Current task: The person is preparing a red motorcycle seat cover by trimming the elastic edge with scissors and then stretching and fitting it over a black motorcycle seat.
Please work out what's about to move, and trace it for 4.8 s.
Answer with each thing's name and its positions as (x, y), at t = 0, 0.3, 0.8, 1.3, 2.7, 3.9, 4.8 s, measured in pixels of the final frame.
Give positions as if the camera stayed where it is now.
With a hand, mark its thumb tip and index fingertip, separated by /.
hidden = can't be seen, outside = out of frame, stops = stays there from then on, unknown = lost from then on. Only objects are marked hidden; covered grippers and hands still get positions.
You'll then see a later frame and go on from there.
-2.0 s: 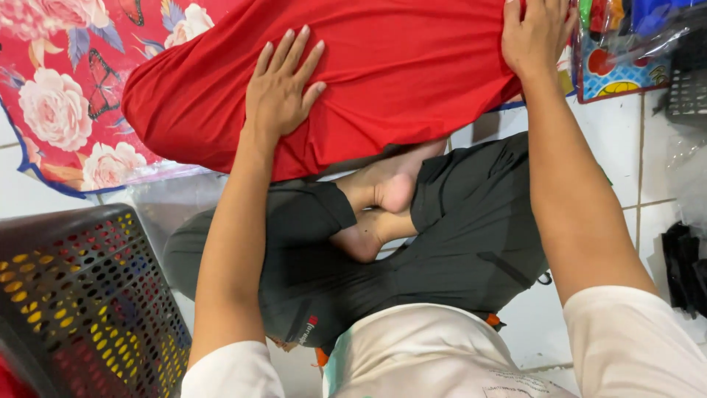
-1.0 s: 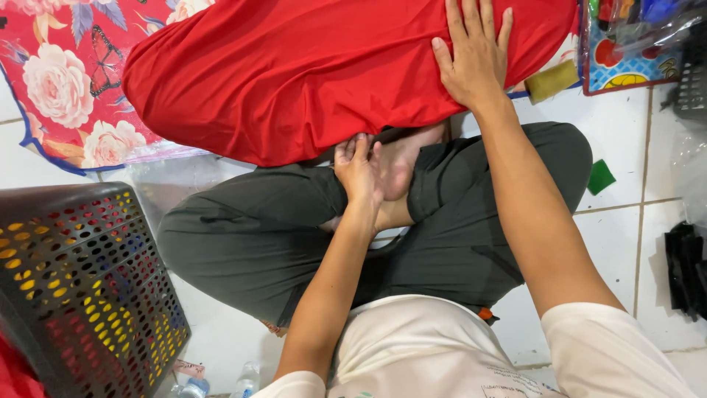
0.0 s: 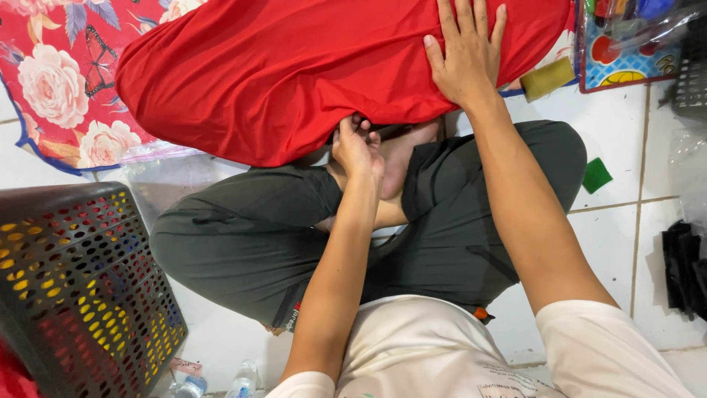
red motorcycle seat cover: (340, 60) (337, 62) (337, 54) (332, 62) (318, 56) (275, 55) (280, 50)
flattened yellow tape roll: (547, 78) (547, 78) (547, 78) (547, 78) (565, 71) outside hidden
left hand: (346, 115)/(349, 115) (355, 138)/(362, 138) (367, 135)/(373, 141) (365, 136)/(377, 145) (295, 77)/(295, 65) (275, 62)/(262, 33) (279, 54)/(261, 22)
right hand: (429, 35)/outside (429, 34)/outside (317, 82)/(322, 30) (561, 13)/outside (585, 94)/(597, 89) outside unknown

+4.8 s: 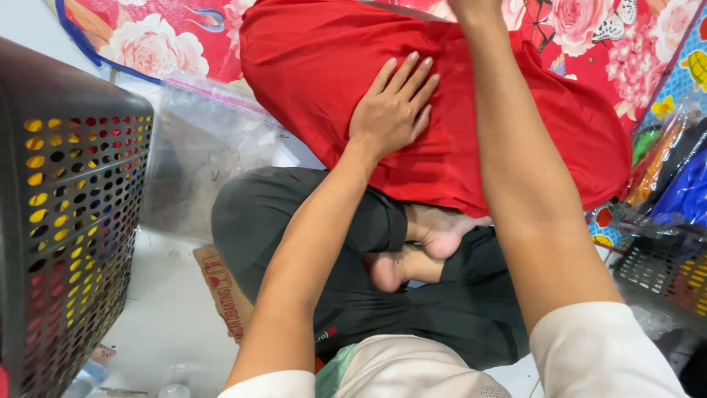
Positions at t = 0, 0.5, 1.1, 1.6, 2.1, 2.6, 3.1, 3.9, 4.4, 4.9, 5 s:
red motorcycle seat cover: (431, 105) (422, 103) (432, 110) (429, 112) (444, 112) (444, 116) (468, 118) (459, 121) (460, 129) (458, 133) (457, 134)
flattened yellow tape roll: hidden hidden (479, 49) (573, 124) (533, 108) (636, 224) (638, 219) (583, 214) (599, 214) (595, 228) (535, 217)
left hand: (427, 108)/(432, 73) (427, 113)/(432, 79) (426, 108)/(437, 76) (418, 110)/(434, 79) (415, 105)/(434, 77) (410, 103)/(428, 74) (435, 99)/(452, 82) (498, 106)/(506, 101) (464, 168)/(471, 160) (467, 171)/(472, 168) (467, 169)/(473, 166)

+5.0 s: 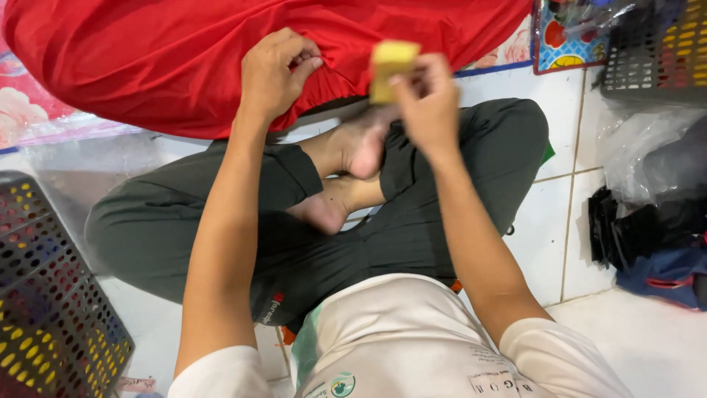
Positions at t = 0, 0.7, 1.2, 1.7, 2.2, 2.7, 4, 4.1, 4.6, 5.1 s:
red motorcycle seat cover: (271, 33) (273, 32) (263, 27) (279, 25) (285, 15) (284, 15) outside outside outside (270, 4)
flattened yellow tape roll: (392, 71) (442, 44) (533, 11) (527, 22) (541, 10) (325, 89) outside (30, 63) (13, 50) (22, 43)
left hand: (315, 63)/(313, 56) (307, 52)/(307, 44) (309, 59)/(309, 44) (318, 83)/(314, 83) (321, 85)/(318, 88) (342, 105)/(326, 103) outside (13, 63)/(6, 47) outside/(3, 53) (4, 30)/(4, 39)
right hand: (403, 84)/(410, 72) (459, 52)/(459, 34) (543, 10)/outside (542, 29)/(538, 28) (545, 15)/(557, 3) (332, 111)/(341, 103) (373, 1)/outside outside (363, 6)/outside (364, 13)/outside

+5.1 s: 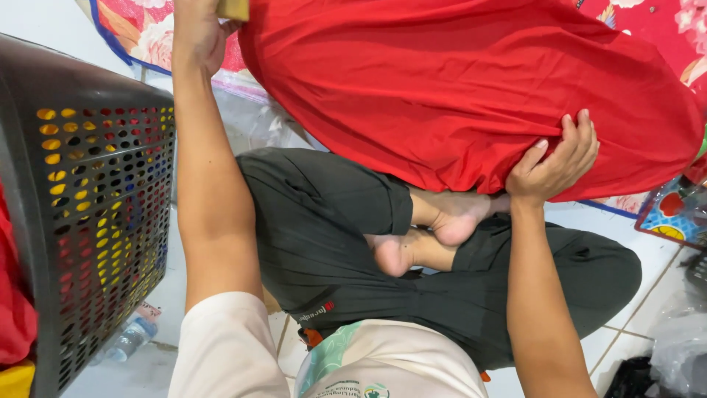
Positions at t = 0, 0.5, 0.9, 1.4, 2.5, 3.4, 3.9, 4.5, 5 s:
red motorcycle seat cover: (464, 88) (477, 92) (478, 108) (492, 111) (510, 129) (489, 134) (475, 117) (475, 121) (495, 128)
flattened yellow tape roll: (233, 9) (220, 53) (193, 44) (248, 64) (515, 214) (606, 183) (568, 115) (628, 105) outside
left hand: outside (213, 49)/(205, 32) (195, 45)/(192, 35) (224, 53)/(221, 44) (487, 212)/(496, 200) (487, 165)/(512, 153) (437, 99)/(444, 89) (439, 102)/(449, 92) (447, 100)/(457, 93)
right hand: (542, 139)/(564, 115) (542, 139)/(566, 116) (533, 148)/(556, 125) (538, 149)/(563, 125) (507, 214)/(526, 200) (617, 181)/(632, 177) (566, 114)/(597, 101) (631, 93)/(641, 91) outside

